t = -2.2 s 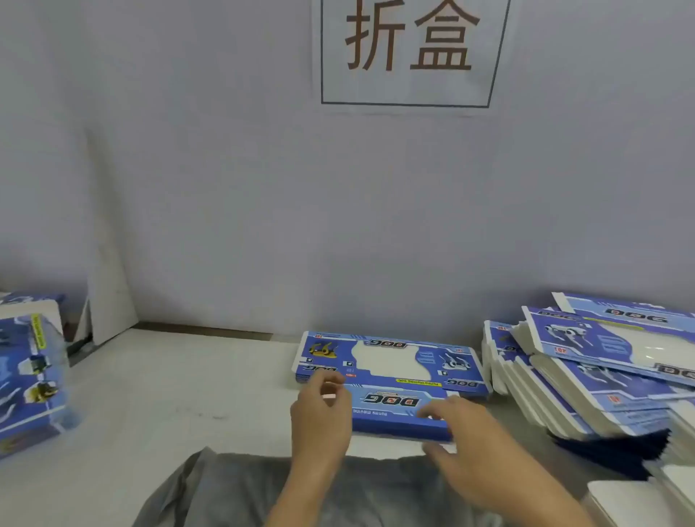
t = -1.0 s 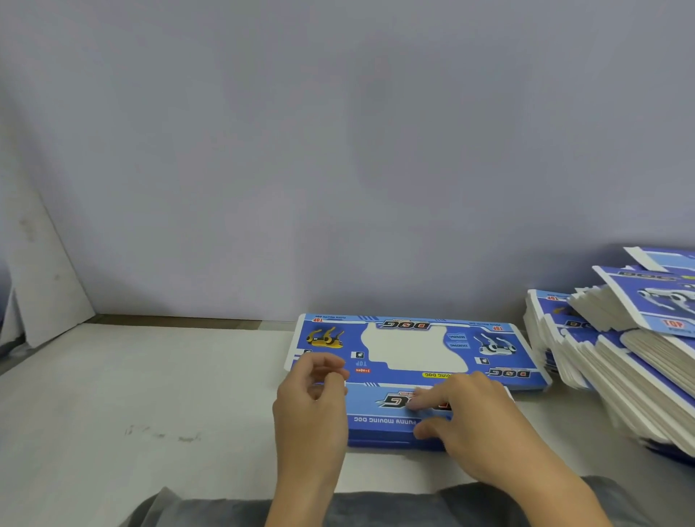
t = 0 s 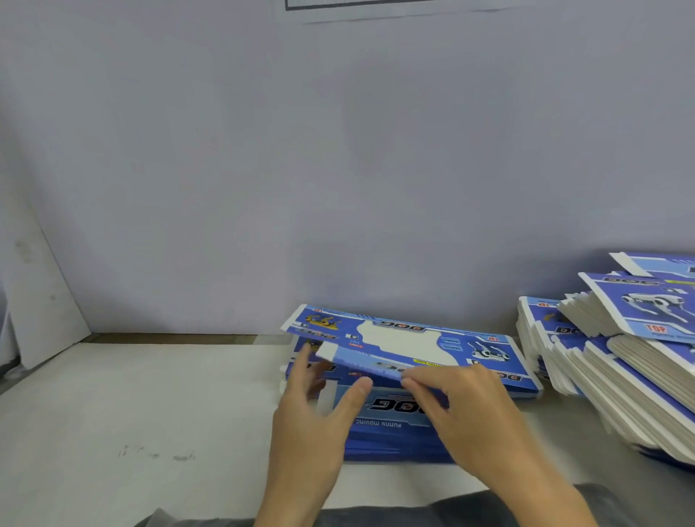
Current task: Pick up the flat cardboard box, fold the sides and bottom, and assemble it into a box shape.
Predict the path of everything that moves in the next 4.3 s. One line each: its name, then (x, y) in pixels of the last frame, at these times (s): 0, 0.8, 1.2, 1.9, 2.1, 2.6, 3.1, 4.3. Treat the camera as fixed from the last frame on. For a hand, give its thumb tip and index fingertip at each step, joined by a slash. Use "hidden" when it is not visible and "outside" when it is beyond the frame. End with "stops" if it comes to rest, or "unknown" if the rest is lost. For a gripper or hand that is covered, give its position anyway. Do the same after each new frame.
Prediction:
blue robot dog toy box: (404, 348) (388, 298) (396, 323) (429, 352) (405, 366) (420, 377) (453, 385) (436, 378)
left hand: (368, 379)/(325, 336) (358, 321)/(301, 278) (419, 346)/(330, 282) (417, 346)/(356, 269) (405, 292)/(306, 212) (418, 319)/(357, 215) (450, 304)/(395, 259) (345, 296)/(365, 287)
right hand: (401, 382)/(394, 375) (447, 307)/(454, 269) (435, 324)/(454, 265) (459, 313)/(486, 238) (428, 323)/(464, 235) (455, 303)/(492, 212) (501, 273)/(468, 248) (490, 302)/(454, 283)

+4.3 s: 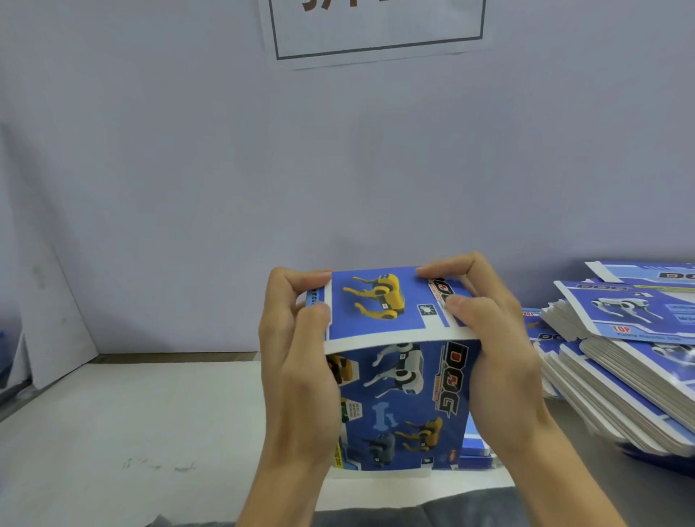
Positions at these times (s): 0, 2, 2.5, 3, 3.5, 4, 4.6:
blue robot dog toy box: (396, 367) (443, 445) (445, 443) (431, 418) (429, 415) (412, 415) (399, 418)
left hand: (323, 302)/(339, 294) (359, 353)/(354, 332) (344, 323)/(346, 319) (378, 321)/(354, 324) (362, 308)/(335, 346) (327, 316)/(333, 344) (318, 324)/(329, 347)
right hand: (447, 303)/(418, 288) (412, 353)/(400, 336) (420, 338)/(410, 315) (445, 312)/(428, 319) (443, 299)/(417, 342) (436, 312)/(413, 366) (421, 319)/(415, 373)

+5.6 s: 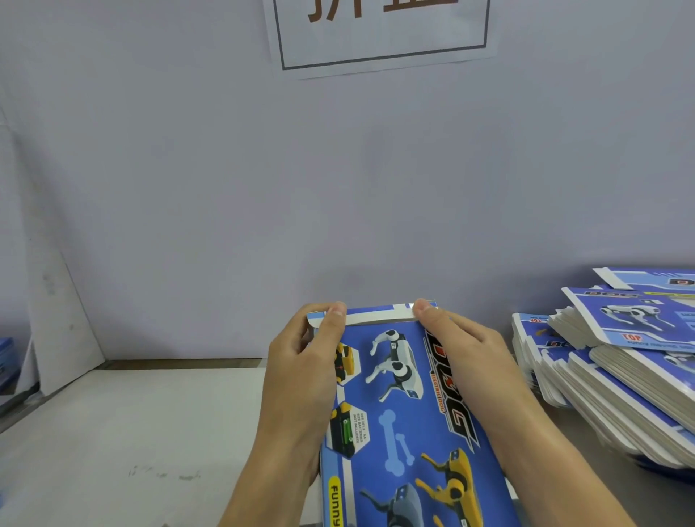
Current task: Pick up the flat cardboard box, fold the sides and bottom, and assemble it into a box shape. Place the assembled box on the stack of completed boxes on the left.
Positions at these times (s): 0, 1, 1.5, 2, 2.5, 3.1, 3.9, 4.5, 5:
blue robot dog toy box: (402, 418) (400, 420) (401, 420) (395, 422) (347, 382) (368, 284) (381, 413) (387, 422) (385, 427)
left hand: (340, 299)/(352, 325) (329, 302)/(354, 333) (358, 303)/(361, 326) (368, 322)/(363, 329) (254, 310)/(255, 321) (309, 307)/(297, 317) (343, 322)/(330, 295) (361, 323)/(354, 313) (328, 330)/(329, 304)
right hand: (419, 299)/(400, 330) (422, 308)/(407, 327) (434, 300)/(406, 322) (430, 302)/(408, 313) (455, 297)/(436, 290) (349, 323)/(378, 321) (388, 352)/(403, 313) (405, 333)/(402, 319) (409, 327)/(410, 344)

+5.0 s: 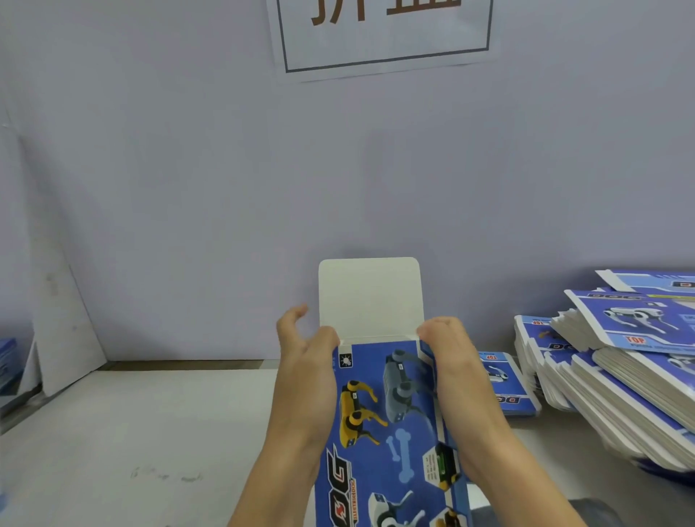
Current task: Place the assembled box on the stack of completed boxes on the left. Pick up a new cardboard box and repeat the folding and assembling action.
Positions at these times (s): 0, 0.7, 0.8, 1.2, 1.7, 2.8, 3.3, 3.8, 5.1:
blue robot dog toy box: (389, 429) (388, 425) (382, 424) (404, 434) (428, 444) (418, 425) (415, 397) (94, 394) (94, 394)
blue robot dog toy box: (505, 385) (505, 385) (505, 385) (505, 385) (505, 385) (505, 385) (505, 385) (505, 385) (372, 288)
left hand: (331, 331)/(332, 306) (310, 323)/(343, 332) (304, 318)/(335, 315) (331, 309)/(356, 318) (365, 368)/(371, 355) unknown
right hand: (412, 329)/(413, 346) (431, 316)/(395, 323) (400, 338)/(403, 298) unknown

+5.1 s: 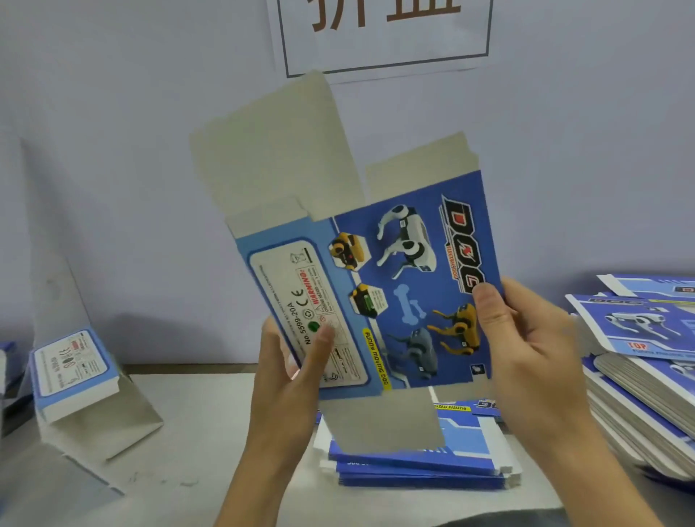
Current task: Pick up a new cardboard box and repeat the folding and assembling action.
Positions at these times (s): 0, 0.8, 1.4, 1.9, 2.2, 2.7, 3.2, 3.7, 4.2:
blue robot dog toy box: (371, 293) (382, 325) (414, 342) (392, 353) (398, 357) (403, 375) (407, 381) (412, 386) (414, 389)
left hand: (327, 330)/(311, 303) (418, 350)/(354, 280) (380, 356)/(369, 301) (376, 321)/(371, 300) (387, 312)/(354, 294) (381, 313)/(340, 248) (386, 316)/(336, 235) (335, 284)/(358, 308) (342, 310)/(337, 242)
right hand: (478, 279)/(453, 309) (418, 314)/(413, 290) (459, 324)/(451, 260) (427, 326)/(458, 260) (442, 306)/(469, 237) (420, 338)/(460, 245) (436, 314)/(460, 236) (482, 271)/(433, 290) (468, 302)/(460, 236)

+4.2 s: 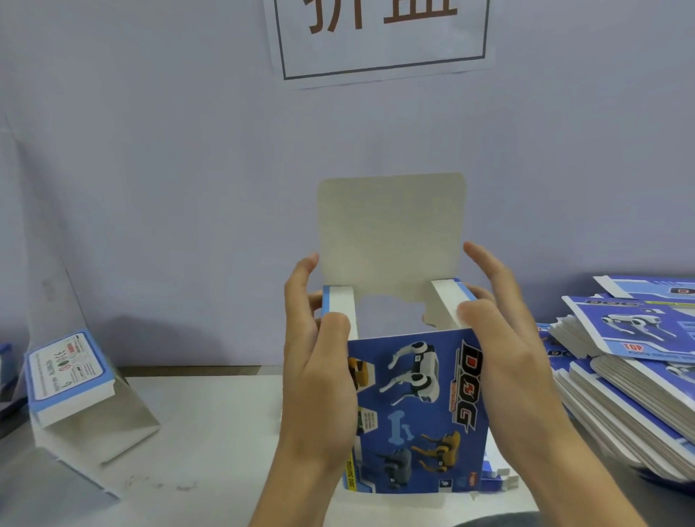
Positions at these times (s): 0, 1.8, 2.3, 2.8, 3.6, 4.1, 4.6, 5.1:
blue robot dog toy box: (410, 391) (416, 438) (449, 459) (449, 455) (427, 403) (420, 369) (411, 389) (405, 392)
left hand: (338, 313)/(334, 244) (322, 348)/(334, 332) (362, 360)/(368, 355) (356, 355)/(360, 339) (318, 292)/(320, 302) (384, 328)/(349, 217) (340, 280)/(342, 310) (339, 311)/(336, 249)
right hand: (465, 304)/(456, 238) (450, 296)/(391, 327) (411, 368)/(405, 364) (424, 370)/(409, 342) (457, 308)/(424, 310) (478, 280)/(496, 227) (463, 285)/(425, 279) (453, 307)/(434, 258)

